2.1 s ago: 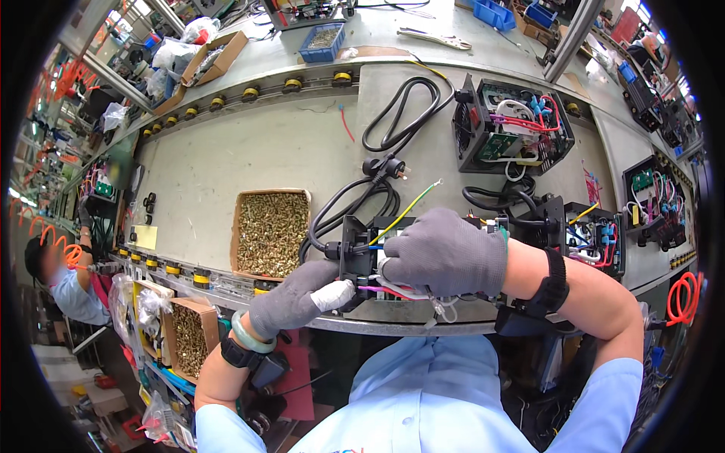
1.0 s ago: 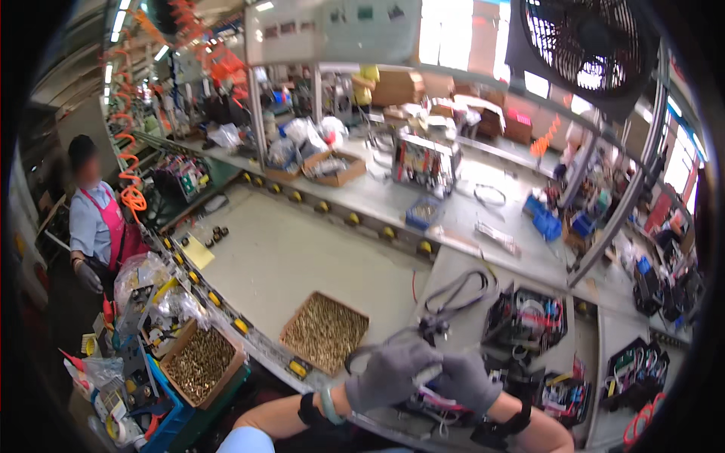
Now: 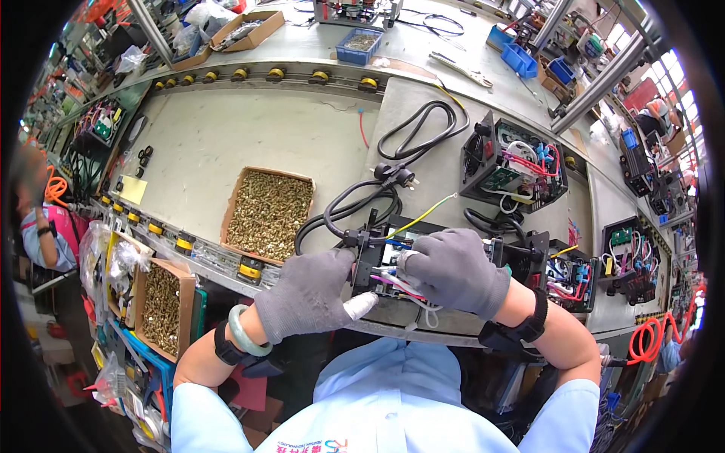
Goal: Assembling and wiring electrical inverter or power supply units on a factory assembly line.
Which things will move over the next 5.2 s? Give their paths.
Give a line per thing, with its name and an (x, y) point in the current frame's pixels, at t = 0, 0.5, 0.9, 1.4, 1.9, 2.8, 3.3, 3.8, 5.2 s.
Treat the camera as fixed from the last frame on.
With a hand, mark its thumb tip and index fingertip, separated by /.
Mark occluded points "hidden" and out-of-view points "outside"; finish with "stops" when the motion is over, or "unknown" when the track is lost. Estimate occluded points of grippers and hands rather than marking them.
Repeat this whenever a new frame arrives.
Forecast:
black power cord with plug and coloured leads: (419, 131) (419, 131) (419, 131) (418, 129) (394, 150) (390, 152) (418, 117) (471, 147) (448, 141)
black power cord with plug and coloured leads: (351, 210) (349, 207) (355, 207) (367, 212) stops
left hand: (370, 300)/(346, 271) (374, 297)/(354, 277) (377, 300)/(351, 279) (355, 324)/(351, 301) (357, 222)/(361, 222) (378, 197)/(382, 188) (378, 181)/(374, 163) (467, 127)/(469, 120) (458, 155)/(469, 150)
right hand: (408, 274)/(417, 269) (405, 281)/(411, 273) (407, 288)/(406, 276) (441, 150)/(440, 146) (409, 146)/(403, 141) (446, 127)/(447, 128) (480, 41)/(473, 40) (513, 124)/(509, 111) (484, 133)/(467, 105)

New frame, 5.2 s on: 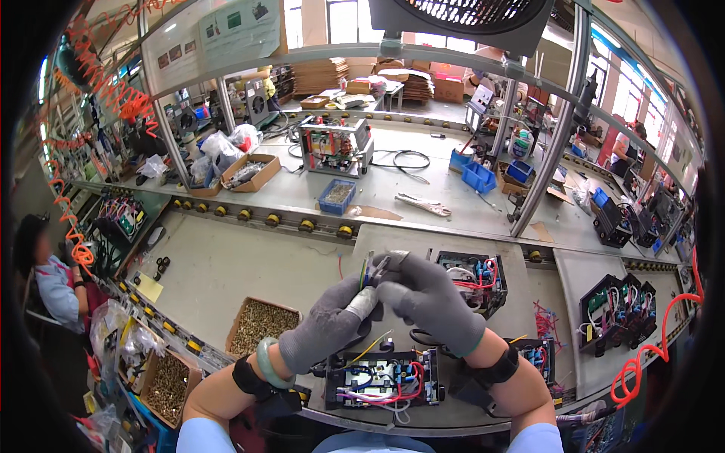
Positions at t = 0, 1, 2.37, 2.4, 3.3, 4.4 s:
black power cord with plug and coloured leads: (365, 290) (377, 276) (383, 279) (383, 279) (378, 274) (378, 274)
left hand: (374, 297)/(388, 291) (373, 290)/(380, 299) (377, 291)/(383, 297) (378, 291)/(385, 297) (386, 302)/(392, 303) (394, 300)/(399, 306)
right hand: (381, 284)/(374, 265) (391, 289)/(384, 278) (386, 276)/(372, 277) (388, 275)/(374, 276) (395, 299)/(390, 296) (400, 296)/(400, 298)

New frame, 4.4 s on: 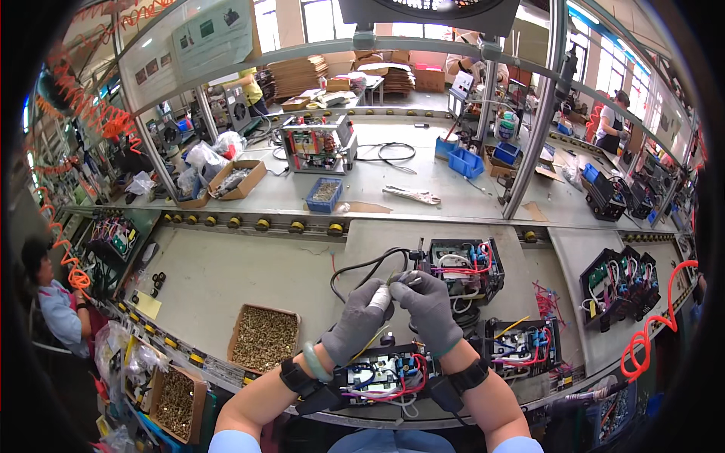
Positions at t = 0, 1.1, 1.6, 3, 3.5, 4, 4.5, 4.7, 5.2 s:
black power cord with plug and coloured leads: (368, 266) (371, 270) (369, 269) (375, 264) (397, 253) (387, 254) (367, 266) stops
left hand: (387, 290)/(393, 297) (400, 298)/(397, 300) (394, 295)/(394, 297) (397, 290)/(408, 293) (405, 282)/(417, 270) (393, 283)/(400, 268) (403, 306)/(405, 289) (416, 298)/(415, 290) (405, 285)/(412, 279)
right hand: (393, 286)/(393, 288) (410, 272)/(404, 275) (404, 279)/(397, 282) (420, 283)/(413, 263) (416, 283)/(414, 262) (418, 274)/(425, 268) (424, 296)/(428, 292) (425, 299)/(431, 291) (418, 285)/(412, 269)

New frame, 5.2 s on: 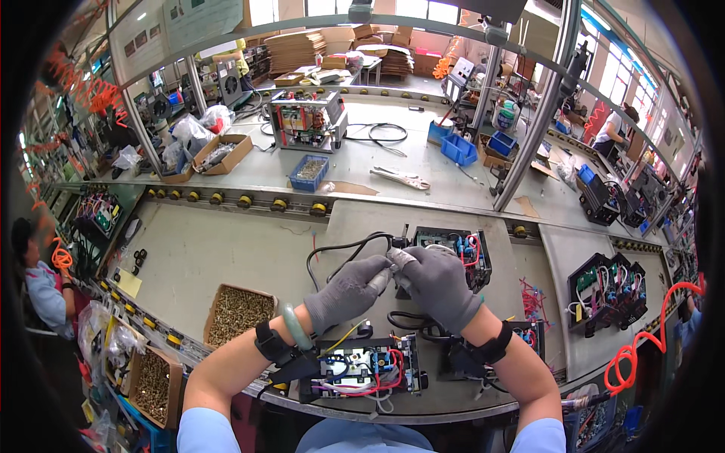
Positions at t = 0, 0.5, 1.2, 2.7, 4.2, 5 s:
black power cord with plug and coloured leads: (351, 251) (350, 248) (355, 242) (357, 239) (348, 223) (362, 225)
left hand: (387, 277)/(394, 270) (387, 268)/(389, 279) (391, 267)/(393, 269) (383, 271)/(381, 280) (410, 239)/(400, 234) (377, 253)/(384, 249)
right hand: (401, 277)/(395, 259) (400, 277)/(399, 264) (403, 271)/(406, 266) (400, 272)/(404, 266) (420, 253)/(412, 244) (412, 249)/(412, 247)

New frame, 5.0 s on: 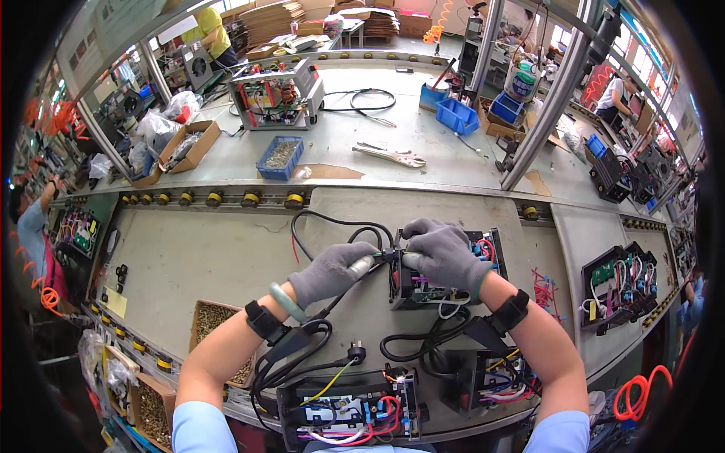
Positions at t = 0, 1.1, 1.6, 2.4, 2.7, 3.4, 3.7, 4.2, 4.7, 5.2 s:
black power cord with plug and coloured leads: (346, 229) (345, 261) (338, 281) (331, 237) (334, 237) (336, 240) (343, 280) (337, 261) (338, 236) (386, 252)
left hand: (367, 262)/(375, 255) (353, 262)/(356, 261) (388, 257)/(379, 256) (385, 259)/(378, 253) (382, 259)/(375, 252) (379, 261)/(378, 250) (381, 260)/(376, 255) (430, 243)/(428, 234) (425, 232)/(423, 236) (415, 200)/(416, 208)
right hand: (410, 257)/(410, 252) (471, 226)/(463, 239) (468, 227)/(459, 233) (471, 226)/(465, 235) (466, 227)/(460, 233) (463, 219)/(456, 224) (451, 215)/(453, 225) (450, 220)/(448, 220) (467, 215)/(470, 205) (445, 212)/(432, 212)

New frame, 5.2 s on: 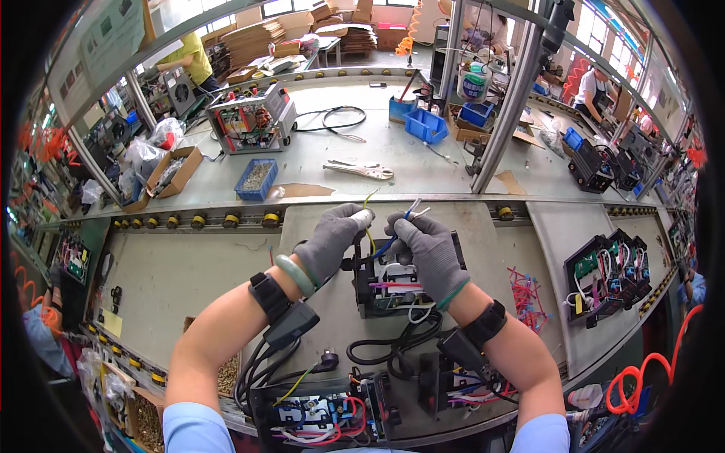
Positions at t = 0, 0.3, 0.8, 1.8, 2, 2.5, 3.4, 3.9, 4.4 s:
black power cord with plug and coloured leads: (346, 264) (316, 273) (308, 250) (308, 265) (314, 261) (317, 260) (310, 265) (303, 271) (304, 270)
left hand: (370, 213)/(373, 219) (366, 215)/(364, 218) (366, 276)/(348, 281) (355, 284)/(351, 300) (354, 286)/(351, 301) (353, 284)/(348, 302) (363, 284)/(359, 299) (362, 288)/(354, 306) (367, 289)/(359, 302)
right hand: (398, 222)/(388, 223) (381, 243)/(375, 251) (391, 268)/(388, 260) (396, 280)/(393, 278) (398, 284)/(393, 277) (397, 282)/(391, 276) (390, 287)/(389, 281) (400, 285)/(395, 281) (399, 282)/(396, 278)

